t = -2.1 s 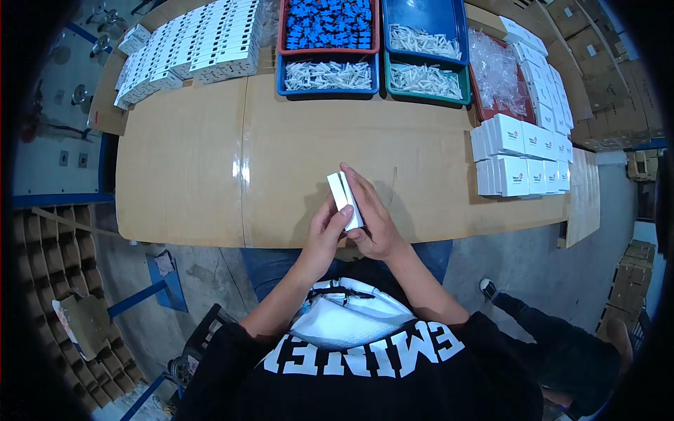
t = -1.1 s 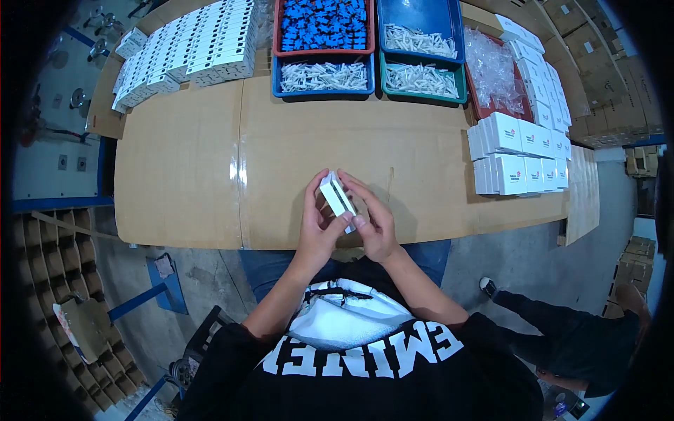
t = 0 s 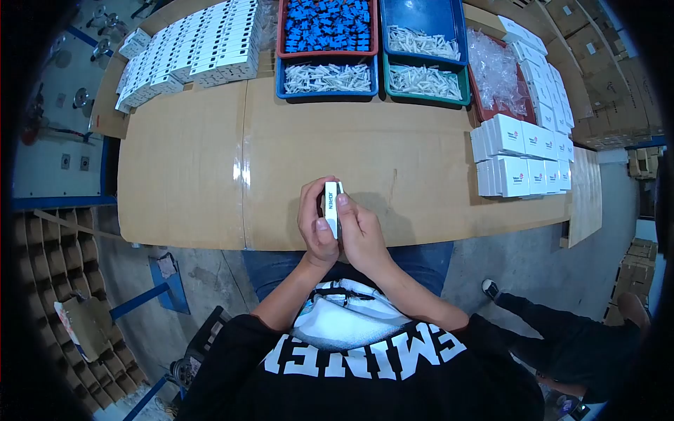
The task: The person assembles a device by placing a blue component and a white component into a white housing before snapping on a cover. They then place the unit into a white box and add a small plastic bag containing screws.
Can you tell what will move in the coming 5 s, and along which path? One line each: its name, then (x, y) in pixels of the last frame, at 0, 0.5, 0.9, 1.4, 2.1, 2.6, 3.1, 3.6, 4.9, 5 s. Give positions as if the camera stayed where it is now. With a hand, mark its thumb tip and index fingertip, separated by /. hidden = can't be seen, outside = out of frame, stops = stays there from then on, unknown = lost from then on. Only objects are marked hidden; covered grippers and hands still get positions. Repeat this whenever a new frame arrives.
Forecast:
white square housing base: (331, 208) (337, 199) (325, 193) (332, 194) (334, 193) (318, 189) (326, 186) (326, 189) (328, 184) (328, 184)
white square cover: (340, 192) (347, 196) (336, 180) (343, 191) (343, 183) (331, 185) (334, 183) (333, 185) (373, 186) (374, 179)
left hand: (321, 215)/(328, 179) (353, 228)/(324, 168) (308, 194)/(333, 184) (335, 202)/(351, 202) (353, 213)/(318, 172) (315, 184)/(325, 175) (327, 185)/(331, 174) (328, 189)/(333, 179) (334, 214)/(298, 172) (332, 215)/(301, 175)
right hand: (341, 198)/(327, 211) (355, 220)/(348, 172) (348, 225)/(341, 185) (346, 217)/(348, 175) (351, 197)/(344, 181) (340, 217)/(339, 183) (342, 212)/(342, 180) (343, 213)/(342, 184) (375, 171)/(378, 162) (376, 174)/(379, 162)

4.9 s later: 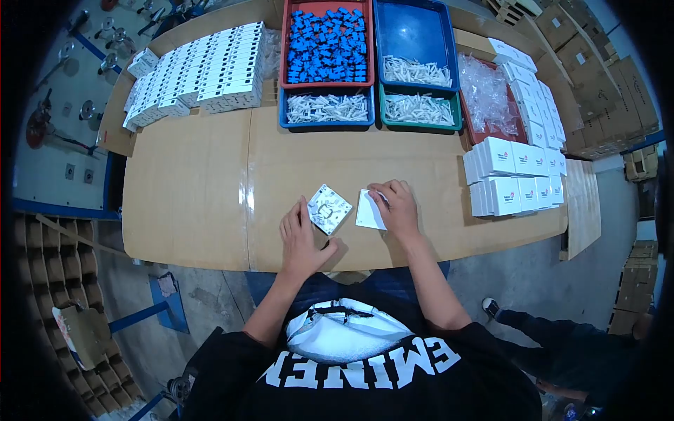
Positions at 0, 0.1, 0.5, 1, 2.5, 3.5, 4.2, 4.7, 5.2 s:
white square cover: (371, 210) (371, 204) (383, 204) stops
small clear plastic bag: hidden hidden hidden hidden (492, 92) (359, 224) (356, 218) stops
left hand: (335, 238)/(300, 198) (332, 238)/(303, 201) (334, 227)/(311, 200) (335, 226)/(312, 199) (328, 223)/(301, 194) (349, 222)/(349, 222) (340, 216)/(344, 217) (347, 223)/(347, 219) (355, 231)/(355, 226)
right hand: (373, 197)/(374, 189) (373, 199)/(376, 188) (384, 213)/(389, 195) (484, 125)/(483, 125) (494, 91)/(493, 91) (369, 218)/(367, 219) (373, 213)/(381, 201) (353, 232)/(356, 223) (363, 220)/(366, 215)

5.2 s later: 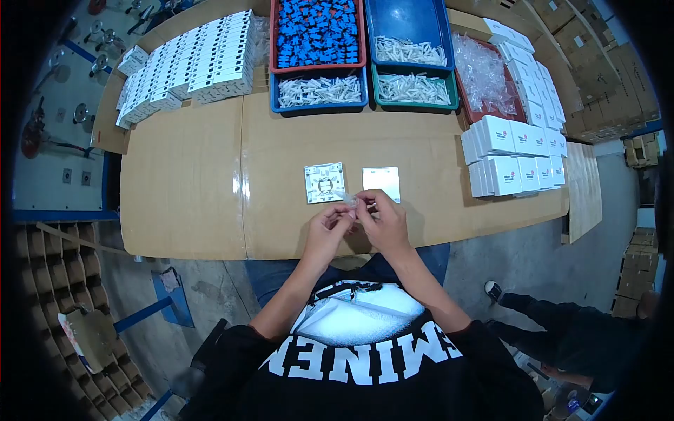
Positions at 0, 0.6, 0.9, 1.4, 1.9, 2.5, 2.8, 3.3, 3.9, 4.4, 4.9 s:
small clear plastic bag: (348, 201) (347, 209) (340, 206) (342, 209) (342, 215) (330, 214) (336, 220) (334, 219) (332, 209) (341, 219) (340, 220)
small white wall plug: hidden hidden hidden hidden hidden hidden hidden hidden (399, 95) (342, 205) (340, 217)
left hand: (351, 214)/(351, 209) (337, 202)/(341, 199) (326, 199)/(326, 196) (338, 203)/(332, 202) (345, 221)/(341, 192) (339, 218)/(337, 206) (343, 222)/(343, 212) (342, 219)/(342, 210) (316, 198)/(336, 198) (331, 204)/(353, 205) (328, 205)/(348, 205)
right hand: (359, 202)/(361, 197) (350, 211)/(352, 204) (352, 209)/(352, 204) (351, 207)/(345, 212) (349, 210)/(348, 214) (392, 144)/(387, 144) (400, 92)/(397, 89) (394, 91)/(392, 90) (391, 96)/(392, 93) (349, 204)/(344, 201) (338, 205)/(338, 203)

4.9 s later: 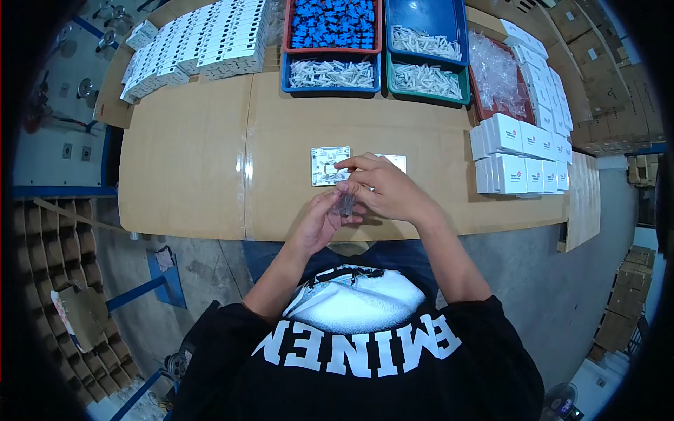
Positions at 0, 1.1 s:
right hand: (346, 188)/(346, 186) (357, 129)/(356, 131)

